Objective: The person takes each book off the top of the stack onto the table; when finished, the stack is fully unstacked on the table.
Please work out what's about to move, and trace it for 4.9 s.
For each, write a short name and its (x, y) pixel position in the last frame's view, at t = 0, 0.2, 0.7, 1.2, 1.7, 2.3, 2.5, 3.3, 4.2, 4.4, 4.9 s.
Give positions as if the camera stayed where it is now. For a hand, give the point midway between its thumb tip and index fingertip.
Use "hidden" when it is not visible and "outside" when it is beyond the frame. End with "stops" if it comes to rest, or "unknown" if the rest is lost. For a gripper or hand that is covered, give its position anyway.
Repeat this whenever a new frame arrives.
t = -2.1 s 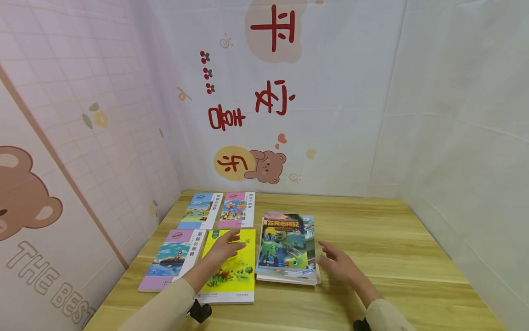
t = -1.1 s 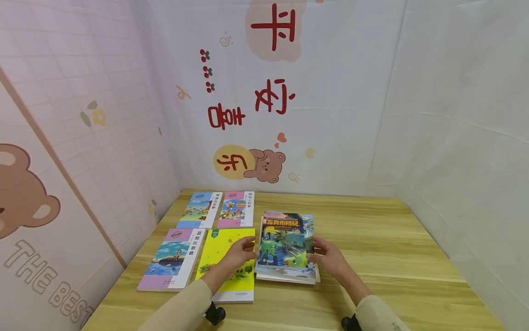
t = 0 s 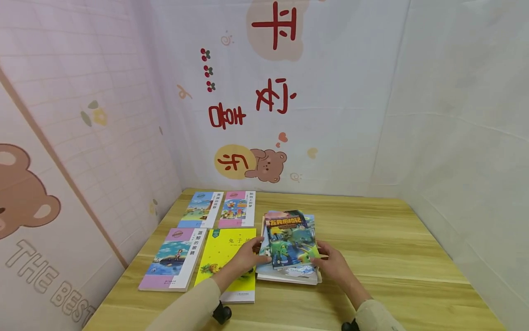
dark green adventure comic book: (292, 238) (292, 238) (293, 240) (296, 241) (301, 237) (318, 216) (327, 209) (334, 211) stops
left hand: (268, 250) (266, 251) (265, 253) (265, 255) (265, 255) (265, 255) (265, 255) (265, 255) (266, 255) (265, 255) (259, 258)
right hand: (315, 252) (314, 253) (319, 255) (320, 255) (328, 248) (341, 230) (349, 224) (353, 221) (339, 217) (331, 225) (322, 244)

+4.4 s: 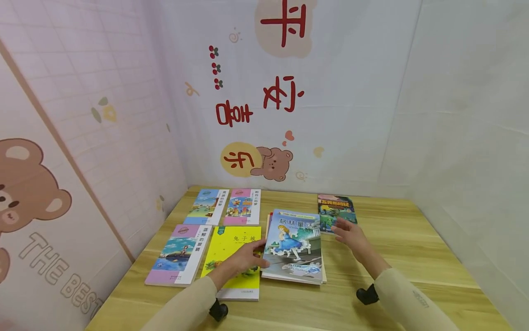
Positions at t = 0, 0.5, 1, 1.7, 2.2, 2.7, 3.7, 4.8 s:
light blue fairy tale book: (293, 246) (293, 246) (297, 247) (300, 243) (300, 243) (301, 243) (305, 241) (324, 224)
right hand: (337, 225) (327, 244) (322, 254) (324, 259) (325, 261) (327, 257) (334, 255) (352, 241)

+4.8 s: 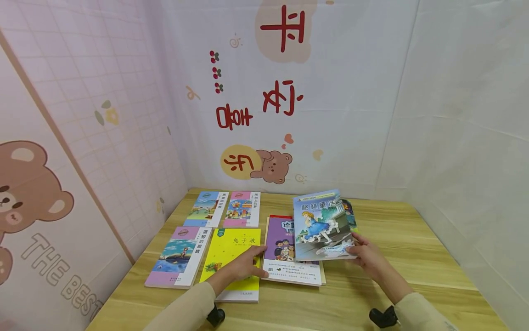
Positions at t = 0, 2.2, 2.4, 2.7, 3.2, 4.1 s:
light blue fairy tale book: (323, 225) (384, 218) (383, 217) (383, 224) stops
right hand: (351, 242) (416, 228) (418, 225) (418, 220) (386, 217) (329, 250)

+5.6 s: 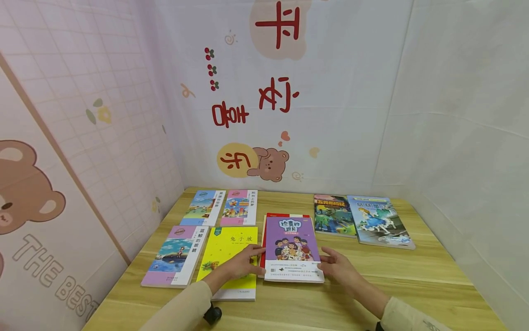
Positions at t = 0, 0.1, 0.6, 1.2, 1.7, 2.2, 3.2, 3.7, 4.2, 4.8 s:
purple book with cartoon family: (293, 248) (293, 248) (292, 245) (294, 246) (299, 248) (308, 249) (340, 256) (355, 272) (358, 282) (358, 282)
right hand: (320, 259) (320, 258) (312, 253) (317, 256) (323, 257) (334, 259) (370, 271) (388, 288) (393, 285) (358, 253)

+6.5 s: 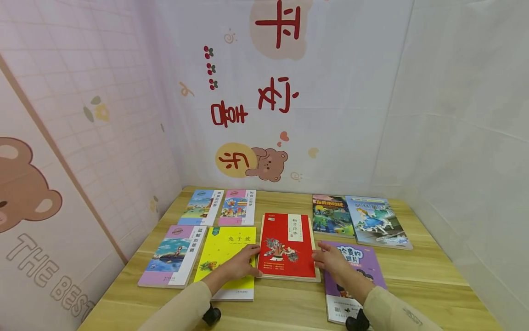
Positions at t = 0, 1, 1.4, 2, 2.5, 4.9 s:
red book: (287, 245) (288, 239) (296, 235) (314, 236) (323, 240) hidden
right hand: (316, 252) (311, 245) (319, 242) (340, 246) (351, 250) unknown

